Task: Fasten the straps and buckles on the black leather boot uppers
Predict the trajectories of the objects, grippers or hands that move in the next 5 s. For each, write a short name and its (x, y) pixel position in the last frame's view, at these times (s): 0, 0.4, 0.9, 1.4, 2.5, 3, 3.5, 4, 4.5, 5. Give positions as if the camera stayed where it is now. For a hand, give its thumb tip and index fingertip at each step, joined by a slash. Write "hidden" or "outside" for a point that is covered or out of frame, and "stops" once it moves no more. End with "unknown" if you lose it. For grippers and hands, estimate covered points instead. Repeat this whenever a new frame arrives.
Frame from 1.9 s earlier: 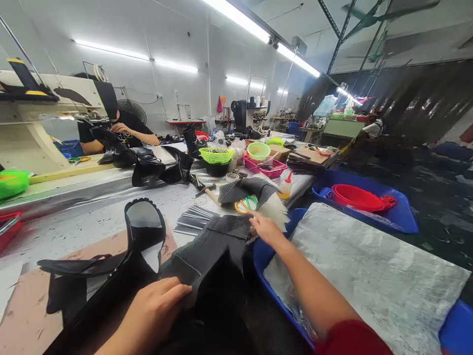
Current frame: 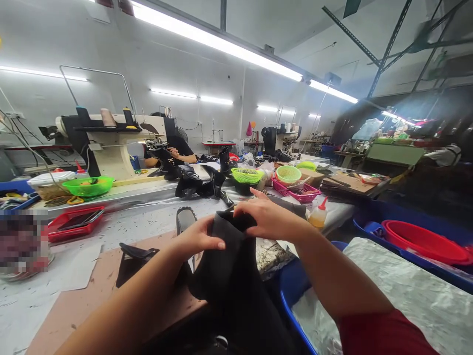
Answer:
black leather boot upper with buckle: (146, 260) (146, 260) (146, 260) (146, 260) (152, 266) (137, 275) (92, 307) (84, 324) (46, 327) (50, 308)
matte black boot lining: (228, 261) (223, 266) (212, 257) (215, 275) (239, 271) hidden hidden hidden hidden hidden
left hand: (229, 245)/(232, 228) (217, 230)/(215, 228) (208, 230)/(207, 230) (214, 250)/(212, 246) (149, 272)/(149, 281) (154, 294)/(161, 282) unknown
right hand: (245, 232)/(234, 222) (248, 223)/(247, 225) (235, 278)/(230, 262) (219, 247)/(217, 244) (222, 249)/(223, 250) unknown

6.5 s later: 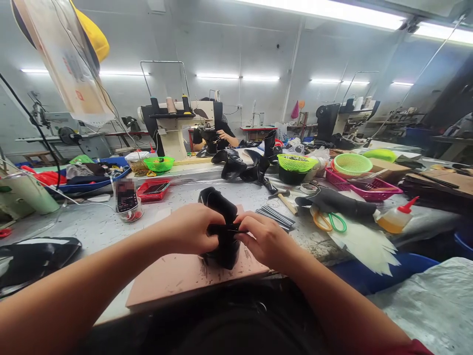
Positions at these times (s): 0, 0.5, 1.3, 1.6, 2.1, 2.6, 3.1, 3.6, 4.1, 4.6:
black leather boot upper with buckle: (222, 233) (220, 243) (223, 243) (227, 246) (231, 248) (232, 250) (247, 249) (252, 255) (250, 264) (249, 261)
right hand: (239, 233)/(240, 237) (235, 234)/(240, 235) (235, 227)/(237, 225) (243, 244)/(231, 233) (244, 237)/(242, 219) (237, 237)/(250, 227) (268, 243)/(279, 241) (278, 248)/(284, 249) (286, 256)/(284, 254) (277, 247)/(274, 244)

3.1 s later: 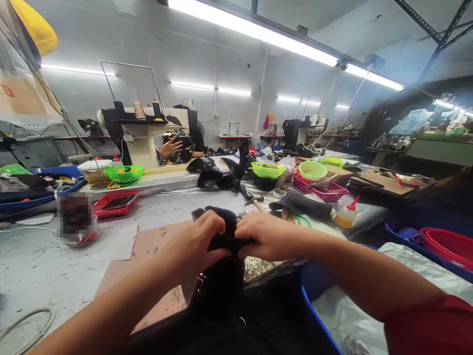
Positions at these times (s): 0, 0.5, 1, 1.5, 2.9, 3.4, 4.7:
black leather boot upper with buckle: (220, 268) (225, 273) (223, 284) (221, 282) (197, 297) (194, 292) (207, 276)
left hand: (223, 251)/(223, 237) (232, 260)/(224, 260) (226, 271)/(215, 265) (222, 265)/(219, 253) (217, 249)/(212, 249) (217, 241)/(213, 232) (217, 231)/(201, 223)
right hand: (242, 258)/(251, 255) (251, 262)/(257, 262) (258, 270)/(256, 268) (249, 262)/(247, 259) (229, 259)/(225, 254) (226, 249)/(227, 246) (234, 240)/(234, 239)

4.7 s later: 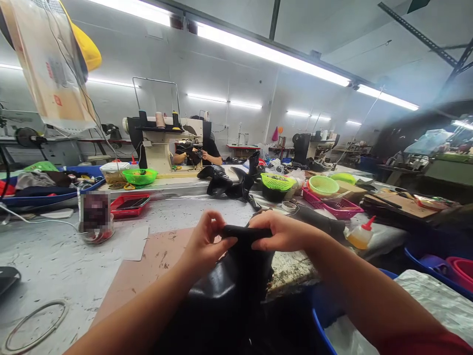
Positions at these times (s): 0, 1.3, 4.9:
black leather boot upper with buckle: (225, 281) (171, 291) (193, 265)
left hand: (237, 238)/(221, 228) (146, 278)/(134, 292) (160, 298)/(174, 287)
right hand: (252, 248)/(251, 247) (218, 234)/(219, 236) unknown

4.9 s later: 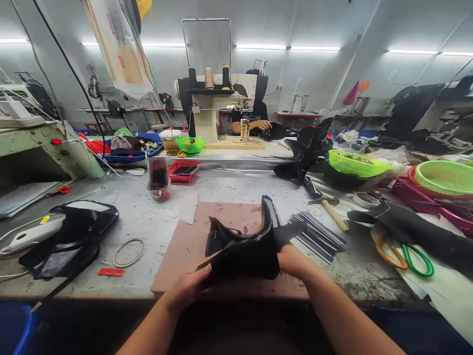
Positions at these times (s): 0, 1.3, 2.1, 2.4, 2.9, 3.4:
black leather boot upper with buckle: (240, 242) (223, 236) (222, 239) (227, 235) (243, 223) (245, 224)
matte black boot lining: (248, 260) (235, 255) stops
left hand: (210, 264)/(222, 256) (204, 258)/(216, 254) (200, 257)/(213, 254) (199, 256)/(213, 252) (197, 252)/(216, 250) (198, 252)/(217, 250)

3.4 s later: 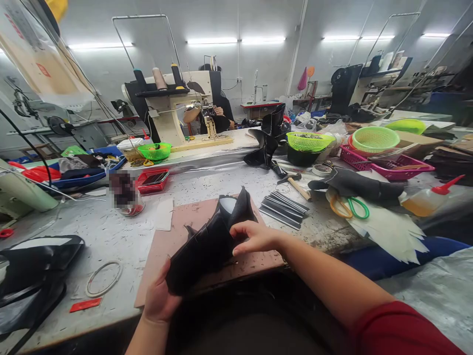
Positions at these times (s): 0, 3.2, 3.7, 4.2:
black leather boot upper with buckle: (214, 219) (206, 227) (191, 234) (200, 210)
left hand: (175, 259)/(189, 251) (195, 245)/(201, 240) (234, 255)/(230, 232) (214, 232)/(214, 228)
right hand: (234, 254)/(237, 243) (221, 263)/(218, 260) (214, 239)/(196, 239) (219, 215)/(217, 218)

